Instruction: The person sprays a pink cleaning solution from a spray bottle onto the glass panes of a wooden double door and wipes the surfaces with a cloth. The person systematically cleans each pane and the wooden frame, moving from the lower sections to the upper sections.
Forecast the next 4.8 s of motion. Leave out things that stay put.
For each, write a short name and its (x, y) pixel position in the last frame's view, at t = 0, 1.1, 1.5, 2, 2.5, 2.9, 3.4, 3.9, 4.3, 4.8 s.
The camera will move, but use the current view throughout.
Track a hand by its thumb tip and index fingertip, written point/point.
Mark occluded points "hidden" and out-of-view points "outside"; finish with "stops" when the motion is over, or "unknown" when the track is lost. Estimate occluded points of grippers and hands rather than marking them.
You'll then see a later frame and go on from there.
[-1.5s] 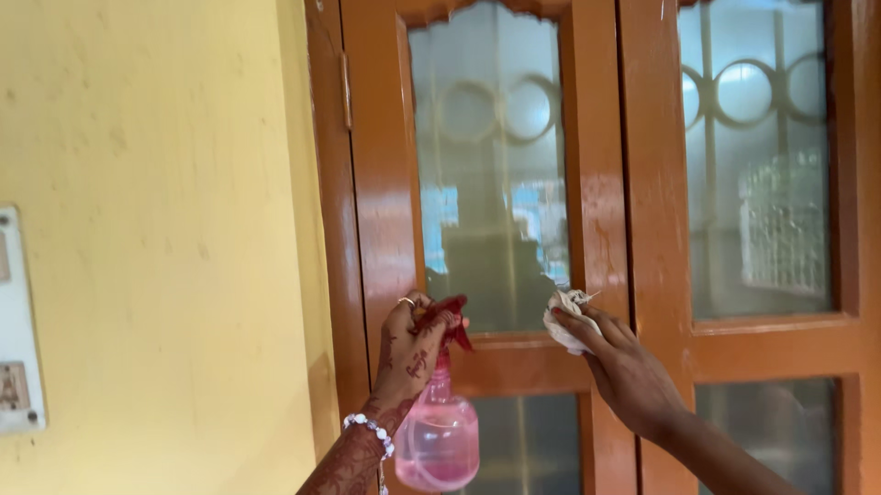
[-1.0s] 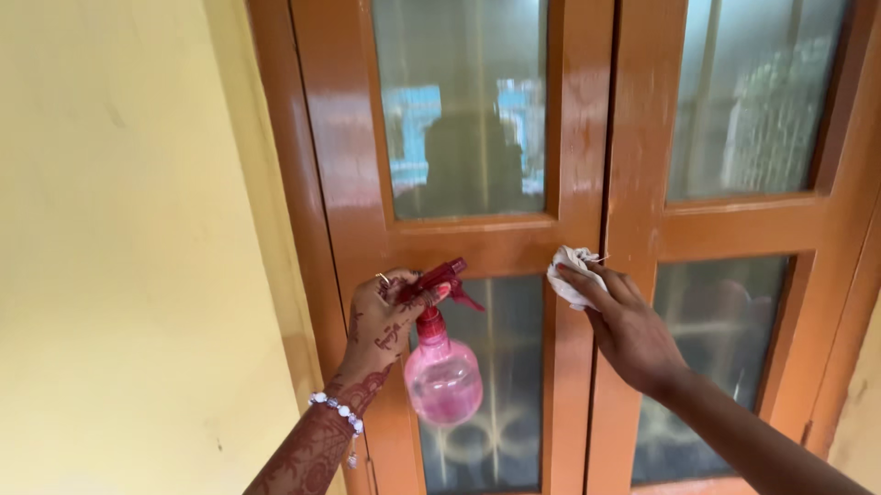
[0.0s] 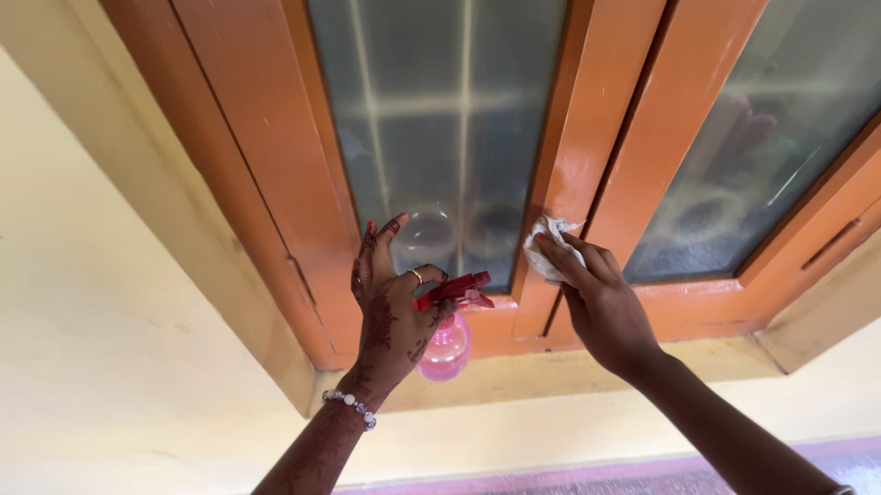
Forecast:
pink spray bottle with red trigger: (445, 330) (451, 372) (451, 372) (451, 372) hidden hidden hidden hidden hidden hidden
white cleaning cloth: (551, 247) (534, 296) (542, 246) (572, 103) outside outside outside hidden hidden hidden
left hand: (456, 301)/(442, 282) (469, 346)/(461, 313) (474, 268)/(466, 212) (469, 99)/outside outside unknown
right hand: (567, 286)/(543, 238) (546, 326)/(526, 286) (563, 282)/(532, 234) (600, 159)/(558, 85) outside outside outside unknown

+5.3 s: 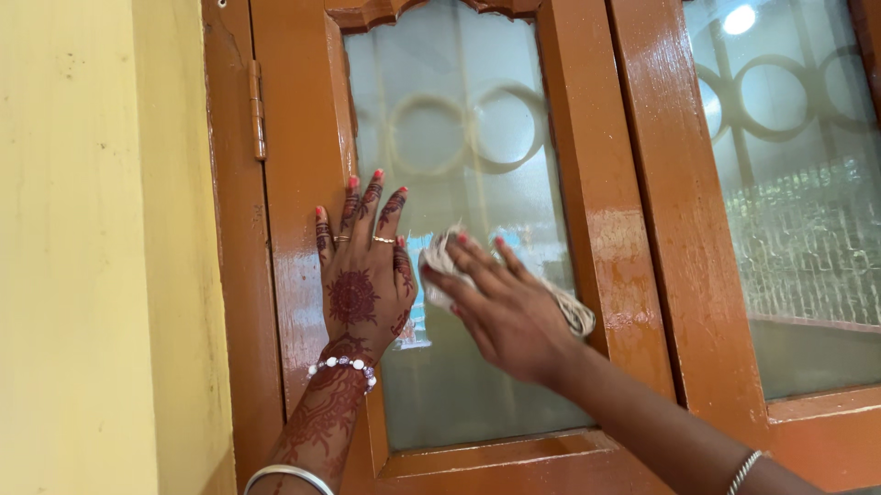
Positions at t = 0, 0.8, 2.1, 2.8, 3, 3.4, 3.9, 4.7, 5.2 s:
white cleaning cloth: (445, 267) (485, 224) (479, 96) outside outside outside outside outside (578, 39)
left hand: (396, 241)/(398, 189) (394, 246)/(368, 171) (385, 133)/(340, 57) (370, 65)/outside (376, 48)/(336, 7) (382, 36)/outside (386, 45)/outside (372, 64)/outside (372, 86)/(337, 9)
right hand: (455, 304)/(430, 262) (487, 263)/(467, 220) (471, 138)/(463, 92) (432, 57)/outside outside outside outside (525, 40)/outside (540, 81)/(586, 6)

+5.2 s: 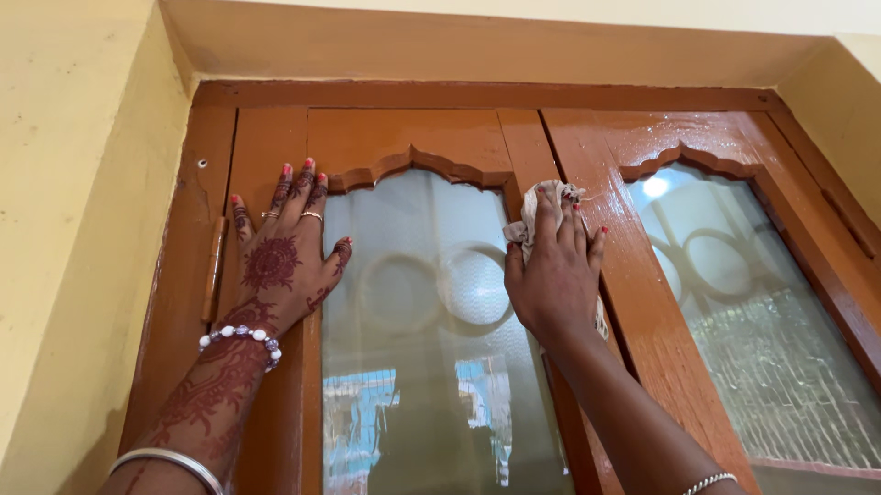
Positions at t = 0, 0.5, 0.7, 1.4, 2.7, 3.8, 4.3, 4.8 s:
white cleaning cloth: (545, 213) (559, 248) (561, 261) (573, 315) (589, 370) (591, 425) outside (598, 426)
left hand: (346, 245)/(319, 176) (344, 256)/(328, 200) (343, 270)/(326, 213) (337, 332)/(314, 256) (343, 436)/(314, 345) outside/(332, 407) outside/(329, 406) outside/(330, 407)
right hand: (512, 246)/(550, 188) (526, 293)/(555, 226) (531, 305)/(559, 239) (547, 370)/(564, 296) (567, 433)/(573, 353) (573, 490)/(571, 410) outside outside/(578, 417)

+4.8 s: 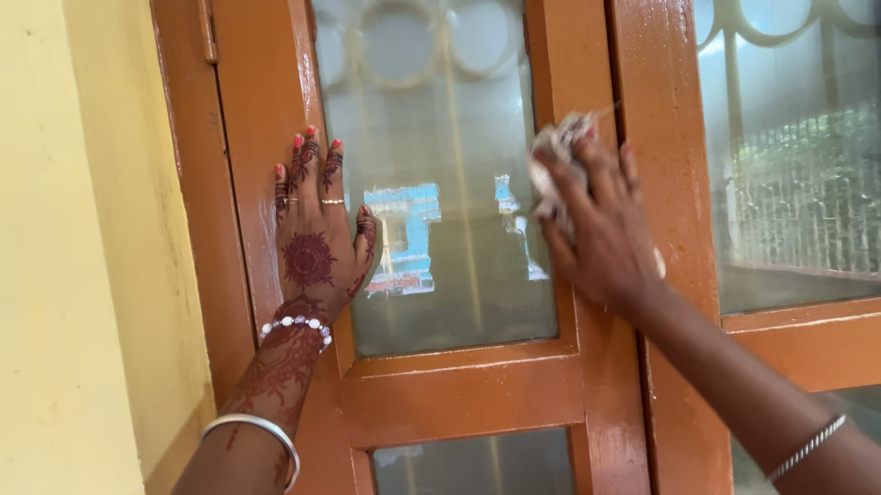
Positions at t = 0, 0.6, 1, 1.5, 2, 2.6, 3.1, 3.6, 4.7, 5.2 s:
white cleaning cloth: (562, 155) (664, 161) (674, 206) (583, 193) (427, 275) (478, 167) (401, 321) (373, 258) (515, 329) (453, 340)
left hand: (360, 210)/(329, 138) (358, 213)/(332, 138) (362, 250)/(343, 171) (369, 284)/(348, 215) (375, 277)/(344, 216) (370, 274)/(339, 221) (367, 277)/(337, 221) (361, 275)/(335, 221) (387, 344)/(357, 277) (394, 363)/(373, 302)
right hand: (541, 214)/(544, 148) (614, 199)/(666, 138) (626, 250)/(672, 190) (550, 239)/(571, 179) (461, 314)/(406, 265) (499, 209)/(483, 152) (445, 331)/(390, 318) (418, 296)/(374, 279) (545, 368)/(507, 338) (483, 402)/(442, 355)

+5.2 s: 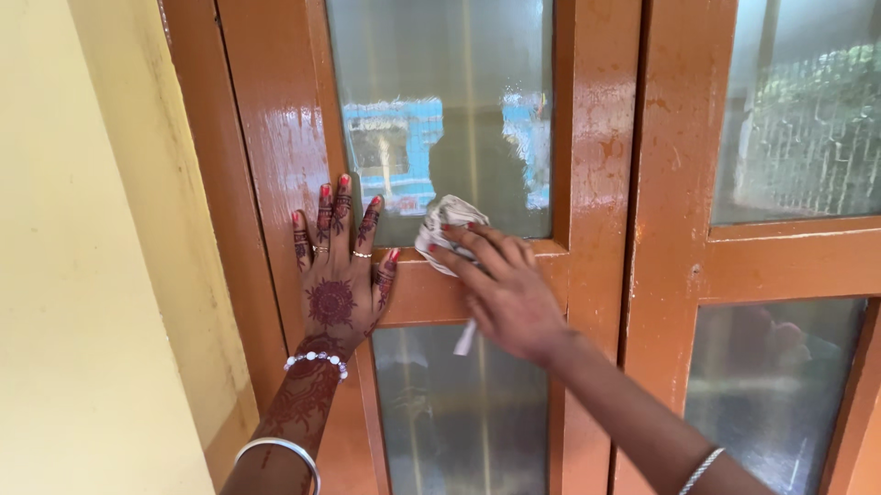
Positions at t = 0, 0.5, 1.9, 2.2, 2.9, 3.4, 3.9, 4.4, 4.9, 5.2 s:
white cleaning cloth: (450, 232) (571, 237) (565, 168) (566, 283) (601, 225) (606, 250) (645, 289) (662, 213) (677, 294) (666, 292)
left hand: (393, 251)/(374, 192) (389, 253)/(378, 201) (389, 254)/(382, 206) (389, 257)/(385, 210) (570, 274)/(565, 209) (560, 276)/(564, 214) (566, 274)/(563, 215) stops
right hand: (474, 290)/(439, 244) (583, 297)/(557, 247) (555, 221)/(545, 174) (549, 338)/(545, 293) (620, 287)/(585, 231) (632, 301)/(592, 261) (653, 335)/(625, 295) (659, 262)/(645, 219) (661, 332)/(658, 291) (662, 340)/(647, 292)

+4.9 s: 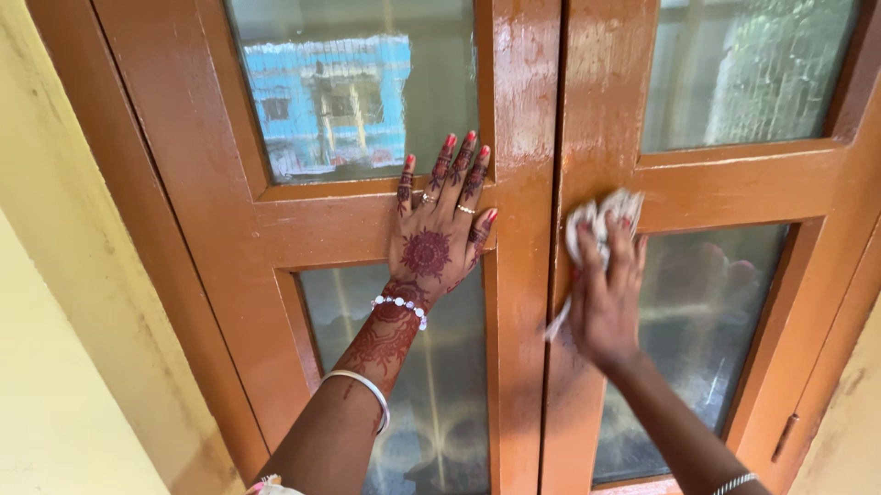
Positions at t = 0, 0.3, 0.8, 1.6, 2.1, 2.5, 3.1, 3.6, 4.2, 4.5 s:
white cleaning cloth: (602, 227) (591, 225) (546, 219) (524, 201) (525, 210) (517, 186) (567, 135) (581, 218) (734, 137) (752, 137)
left hand: (491, 209)/(484, 146) (492, 207)/(482, 144) (495, 210)/(484, 146) (507, 219)/(482, 144) (519, 239)/(481, 149) (520, 249)/(482, 153) (524, 247)/(484, 149) (520, 240)/(483, 149) (515, 231)/(485, 150) (514, 232)/(486, 148)
right hand: (586, 265)/(582, 224) (587, 273)/(572, 226) (530, 268)/(525, 227) (514, 255)/(511, 218) (540, 250)/(509, 222) (507, 245)/(498, 202) (563, 200)/(541, 150) (562, 263)/(560, 220) (719, 173)/(721, 135) (726, 170)/(738, 131)

